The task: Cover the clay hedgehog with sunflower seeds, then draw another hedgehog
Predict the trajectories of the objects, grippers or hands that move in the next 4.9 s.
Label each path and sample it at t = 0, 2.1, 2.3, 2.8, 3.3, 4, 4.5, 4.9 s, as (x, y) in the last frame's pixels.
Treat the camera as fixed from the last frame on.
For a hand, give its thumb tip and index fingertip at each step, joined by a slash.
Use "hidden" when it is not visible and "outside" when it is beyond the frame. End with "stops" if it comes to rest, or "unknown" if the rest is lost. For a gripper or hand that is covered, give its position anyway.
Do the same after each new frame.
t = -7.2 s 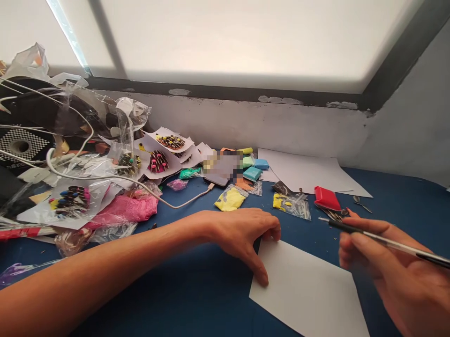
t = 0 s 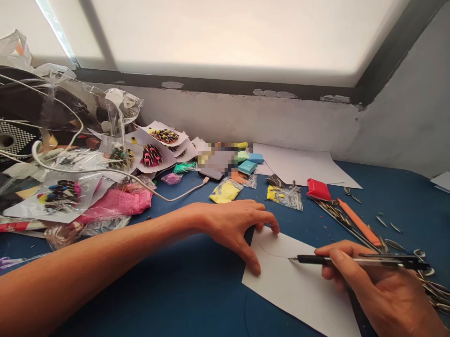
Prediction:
left hand: (260, 277)/(276, 238) (263, 281)/(284, 238) (263, 282)/(285, 235) (262, 282)/(284, 235) (264, 283)/(284, 236) (267, 283)/(285, 236) (265, 282)/(286, 239) (267, 284)/(287, 240)
right hand: (325, 247)/(313, 262) (328, 240)/(310, 243) (312, 242)/(307, 251) unknown

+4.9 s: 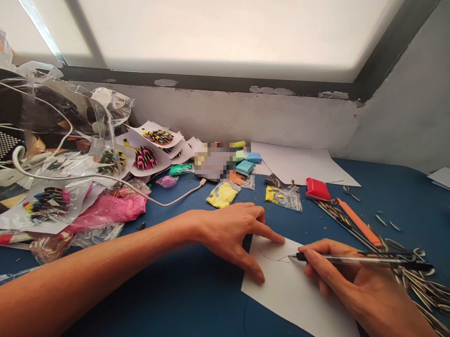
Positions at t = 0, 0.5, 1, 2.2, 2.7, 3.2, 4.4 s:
black and clear ballpoint pen: (360, 261) (371, 266) (386, 273) (441, 325) (358, 306) (324, 288) (324, 293)
left hand: (267, 291)/(286, 243) (267, 293)/(286, 242) (267, 294)/(286, 244) (270, 294)/(286, 244) (254, 288)/(281, 235) (255, 281)/(281, 236) (253, 281)/(281, 236)
right hand: (301, 247)/(302, 268) (309, 248)/(313, 275) (316, 252)/(327, 284) (354, 290)/(373, 332) (293, 280)/(290, 277) (278, 263)/(275, 265) (275, 268)/(273, 267)

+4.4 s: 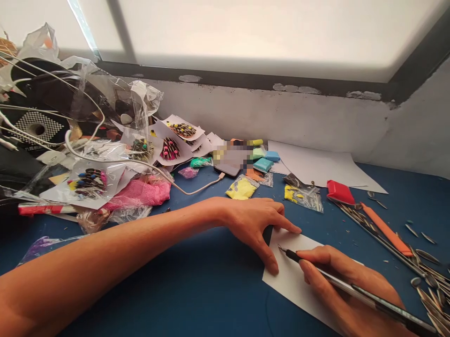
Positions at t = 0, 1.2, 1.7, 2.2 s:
black and clear ballpoint pen: (355, 292) hidden (405, 302) (418, 296)
left hand: (275, 274)/(302, 236) (278, 278)/(303, 238) (282, 283)/(304, 239) (284, 284)/(303, 239)

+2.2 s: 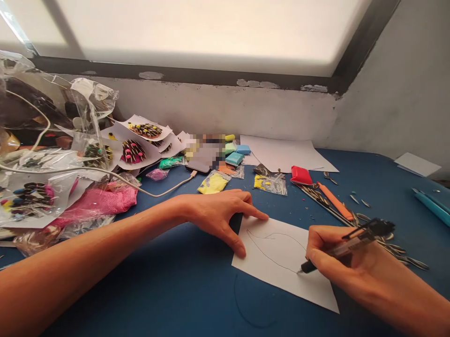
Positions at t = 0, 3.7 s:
left hand: (249, 262)/(269, 220) (260, 241)/(270, 219)
right hand: (302, 251)/(326, 272) (306, 227)/(298, 213)

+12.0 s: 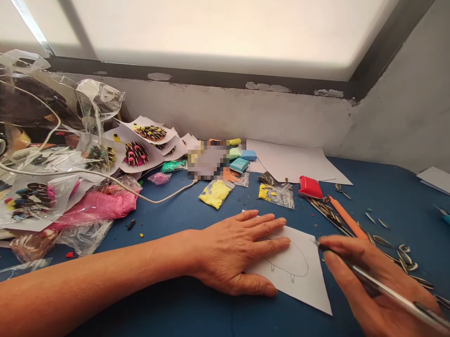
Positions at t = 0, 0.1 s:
black and clear ballpoint pen: (381, 287) (366, 290)
right hand: (327, 254)/(315, 241) (336, 251)/(316, 236)

